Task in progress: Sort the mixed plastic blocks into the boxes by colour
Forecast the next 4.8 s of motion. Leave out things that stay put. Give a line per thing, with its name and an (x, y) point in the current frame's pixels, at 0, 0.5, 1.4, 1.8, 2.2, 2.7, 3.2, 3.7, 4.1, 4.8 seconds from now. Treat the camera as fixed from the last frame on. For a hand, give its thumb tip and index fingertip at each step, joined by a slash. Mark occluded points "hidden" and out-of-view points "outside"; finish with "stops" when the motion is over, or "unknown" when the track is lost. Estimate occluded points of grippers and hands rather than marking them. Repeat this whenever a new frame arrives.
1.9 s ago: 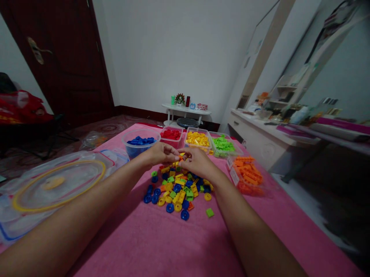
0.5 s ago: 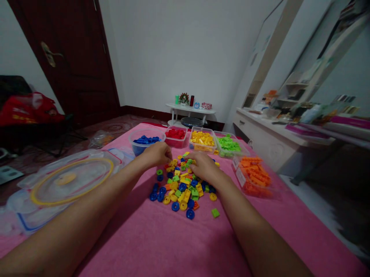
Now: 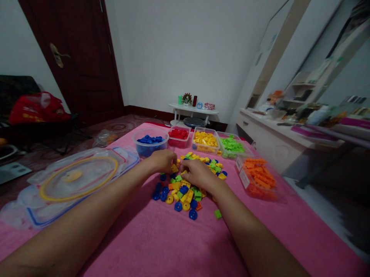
bunch of yellow blocks: (175, 168) (183, 162) (193, 157) (217, 130) hidden hidden hidden hidden hidden hidden
bunch of green blocks: hidden hidden hidden hidden hidden hidden hidden hidden (186, 159) (197, 153)
left hand: (171, 171)/(176, 165) (180, 169)/(177, 169) (189, 158)/(189, 154) (183, 162)/(184, 156) (183, 162)/(184, 157) (183, 163)/(184, 157) (190, 165)/(194, 156) (186, 161)/(191, 159) (185, 162)/(189, 161) (188, 151)/(188, 148)
right hand: (185, 175)/(181, 172) (189, 167)/(183, 160) (194, 146)/(195, 148) (218, 114)/(213, 121) (198, 140)/(197, 139) (190, 165)/(187, 164) (217, 151)/(214, 150) (212, 162)/(213, 159) (214, 163)/(212, 159) (199, 155)/(200, 150)

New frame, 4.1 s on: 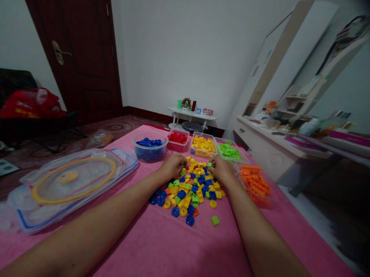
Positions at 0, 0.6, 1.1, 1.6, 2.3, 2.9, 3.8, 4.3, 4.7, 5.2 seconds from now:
bunch of green blocks: (184, 163) (196, 158) (198, 159) (225, 144) hidden hidden hidden hidden hidden hidden
bunch of green blocks: hidden hidden (228, 180) (228, 180) (223, 180) (212, 174) (198, 160) (204, 161) (227, 144) hidden
left hand: (183, 166)/(188, 166) (187, 156)/(187, 153) (189, 158)/(192, 154) (185, 165)/(187, 162) (183, 166)/(187, 164) (185, 167)/(185, 167) (194, 159)/(191, 156) (193, 162)/(196, 161) (186, 163)/(189, 162) (186, 167)/(191, 166)
right hand: (211, 169)/(210, 164) (198, 160)/(199, 155) (195, 158)/(198, 155) (226, 133)/(224, 132) (227, 181)/(223, 178) (216, 180)/(216, 175) (192, 164)/(192, 162) (196, 162)/(196, 161) (224, 136)/(228, 137) (202, 156)/(200, 154)

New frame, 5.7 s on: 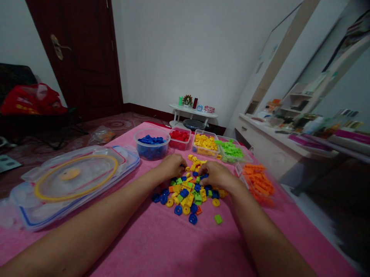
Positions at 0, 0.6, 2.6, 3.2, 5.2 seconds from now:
bunch of yellow blocks: hidden (186, 169) (213, 142) hidden hidden
left hand: (182, 168)/(188, 168) (172, 183)/(180, 179) (191, 163)/(192, 166) (191, 164)/(193, 167) (191, 166)/(191, 168)
right hand: (204, 183)/(200, 174) (194, 183)/(189, 182) (217, 145)/(218, 147) (215, 144)/(213, 141) (213, 145)/(208, 139)

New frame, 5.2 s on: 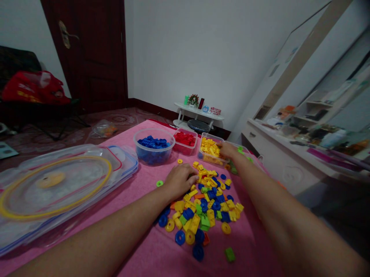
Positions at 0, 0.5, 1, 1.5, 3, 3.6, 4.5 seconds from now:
bunch of blue blocks: hidden hidden hidden hidden hidden (211, 183) (195, 185)
left hand: (197, 177)/(197, 180) (198, 178)/(197, 179) (197, 178)/(198, 179) (193, 176)/(197, 179) (172, 194)/(174, 188) (181, 196)/(180, 187) (188, 183)/(193, 178)
right hand: (221, 151)/(215, 145) (229, 145)/(227, 142) (207, 147)/(205, 151) (208, 144)/(205, 143) (227, 205)/(221, 200) (211, 189)/(208, 180) (197, 192)/(193, 181)

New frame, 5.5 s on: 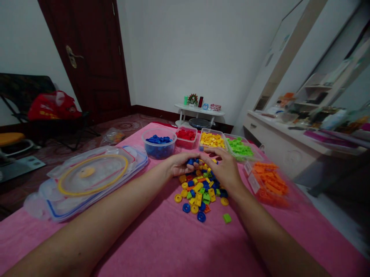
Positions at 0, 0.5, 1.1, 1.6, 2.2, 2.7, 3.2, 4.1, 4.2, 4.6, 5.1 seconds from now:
bunch of blue blocks: hidden hidden hidden hidden hidden (208, 165) hidden hidden hidden (196, 165) (167, 130)
left hand: (200, 154)/(203, 156) (178, 138)/(180, 135) (224, 229)/(237, 199) (200, 175)/(203, 167) (204, 181)/(209, 178) (204, 169)/(205, 170) unknown
right hand: (203, 157)/(203, 151) (203, 162)/(201, 160) (228, 184)/(223, 178) (226, 178)/(221, 177) (219, 177)/(217, 171) (221, 176)/(217, 172) (219, 174)/(213, 168) (209, 169)/(203, 165) (210, 168)/(204, 165) (204, 158)/(203, 148) (207, 156)/(204, 150)

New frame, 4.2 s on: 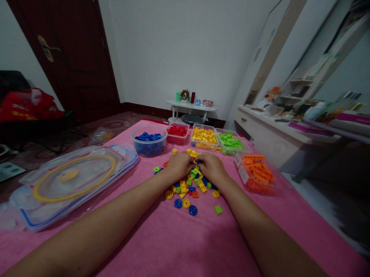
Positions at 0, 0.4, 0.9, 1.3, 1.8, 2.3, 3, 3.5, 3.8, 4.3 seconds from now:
bunch of blue blocks: hidden (187, 160) (155, 126) hidden hidden hidden hidden hidden hidden hidden
bunch of blue blocks: hidden hidden (159, 173) (159, 173) (159, 173) (154, 175) (187, 159) (189, 163) (175, 128) hidden
left hand: (194, 165)/(192, 164) (191, 146)/(196, 154) (165, 125)/(165, 124) (171, 151)/(174, 151) (164, 171)/(169, 167) (157, 178)/(159, 176) (190, 153)/(194, 157) (197, 150)/(198, 158) (179, 125)/(179, 129) (176, 137)/(176, 137)
right hand: (201, 163)/(196, 160) (194, 153)/(193, 143) (197, 150)/(194, 145) (196, 154)/(192, 152) (181, 177)/(172, 174) (210, 159)/(203, 156) (212, 173)/(207, 172) (197, 151)/(195, 147) (207, 143)/(204, 144) (211, 148)/(208, 149)

